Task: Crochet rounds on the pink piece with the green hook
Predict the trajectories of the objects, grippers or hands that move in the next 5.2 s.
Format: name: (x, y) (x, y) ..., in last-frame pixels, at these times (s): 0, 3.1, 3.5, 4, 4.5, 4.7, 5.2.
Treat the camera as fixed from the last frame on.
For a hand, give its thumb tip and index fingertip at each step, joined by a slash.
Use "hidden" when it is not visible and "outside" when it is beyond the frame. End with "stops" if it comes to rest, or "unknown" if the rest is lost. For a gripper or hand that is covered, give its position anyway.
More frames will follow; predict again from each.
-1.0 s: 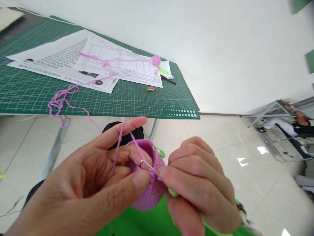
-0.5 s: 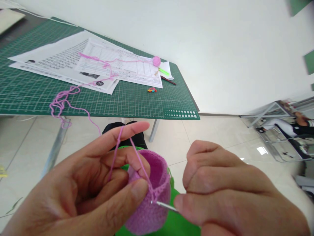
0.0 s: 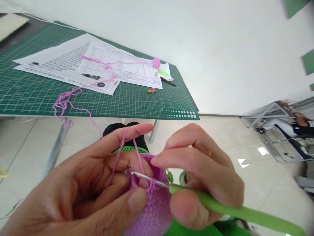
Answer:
pink crochet piece: hidden (167, 191) (168, 193) (168, 194) (163, 196) stops
green-handled crochet hook: hidden hidden (198, 208) (191, 217) hidden (191, 204) hidden

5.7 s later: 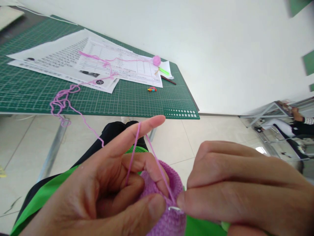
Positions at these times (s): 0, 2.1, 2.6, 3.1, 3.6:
pink crochet piece: (165, 201) (169, 191) (162, 188) (157, 153) (171, 196)
green-handled crochet hook: hidden hidden (218, 205) (194, 195) (206, 210)
left hand: (168, 193)/(157, 121) (172, 185)/(149, 125) (165, 177)/(145, 122) (168, 156)/(146, 115) (186, 191)/(162, 130)

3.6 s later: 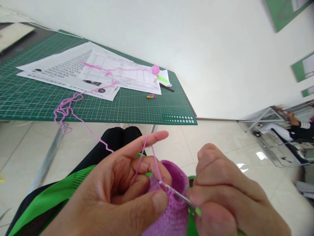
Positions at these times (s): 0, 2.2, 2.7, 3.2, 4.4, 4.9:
pink crochet piece: (168, 200) (171, 201) (172, 203) (166, 198) (156, 192) (167, 199)
green-handled crochet hook: (199, 212) (203, 217) (207, 221) (211, 224) (193, 207) hidden
left hand: (181, 195)/(160, 137) (175, 204)/(152, 127) (172, 207)/(152, 134) (175, 193)/(157, 130) (158, 173)/(143, 126) (179, 193)/(152, 133)

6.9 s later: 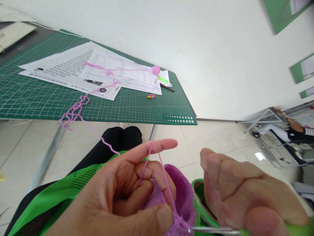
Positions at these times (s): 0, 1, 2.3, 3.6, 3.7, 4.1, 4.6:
pink crochet piece: (173, 202) (162, 133) (118, 65) (122, 68) (122, 69) (123, 61) (120, 57)
green-handled crochet hook: (242, 231) hidden (141, 64) (144, 62) (144, 62) (150, 60) (148, 57)
left hand: (162, 184)/(155, 128) (166, 98)/(151, 56) (117, 45)/(120, 45) (120, 42)/(125, 43) (120, 44)/(125, 44) (121, 42)/(126, 41) (124, 40)/(124, 30)

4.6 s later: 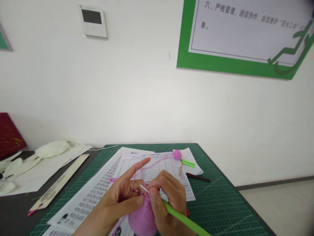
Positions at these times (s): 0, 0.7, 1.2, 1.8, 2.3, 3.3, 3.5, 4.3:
pink crochet piece: (143, 216) (145, 217) (143, 217) (147, 214) (144, 213) (146, 208) (146, 211) (151, 209)
green-handled crochet hook: (176, 214) (183, 210) (176, 216) (184, 208) (190, 216) (167, 217) (170, 215) (182, 212)
left hand: (146, 196)/(148, 159) (145, 193)/(147, 161) (145, 196)/(144, 161) (145, 207)/(146, 166) (148, 202)/(145, 166) (147, 196)/(144, 165) (145, 197)/(144, 166) (151, 197)/(152, 166)
right hand: (152, 188)/(150, 200) (159, 181)/(162, 202) (152, 188)/(159, 206) (157, 193)/(155, 216) (157, 197)/(156, 222) (157, 205)/(154, 206) (159, 200)/(156, 210) (167, 192)/(166, 209)

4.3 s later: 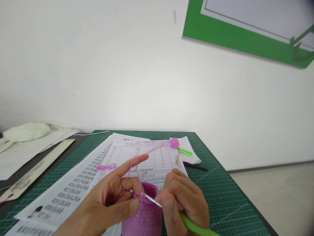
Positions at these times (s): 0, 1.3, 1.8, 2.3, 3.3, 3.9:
pink crochet piece: (142, 211) hidden hidden (152, 189) (149, 195) (155, 209)
green-handled crochet hook: (185, 221) (191, 199) (182, 186) (181, 204) (183, 209) (205, 203)
right hand: (166, 195)/(162, 212) (176, 167)/(175, 185) (165, 161)/(161, 169) (168, 176)/(164, 192) (158, 180)/(161, 195) (173, 175)/(193, 203)

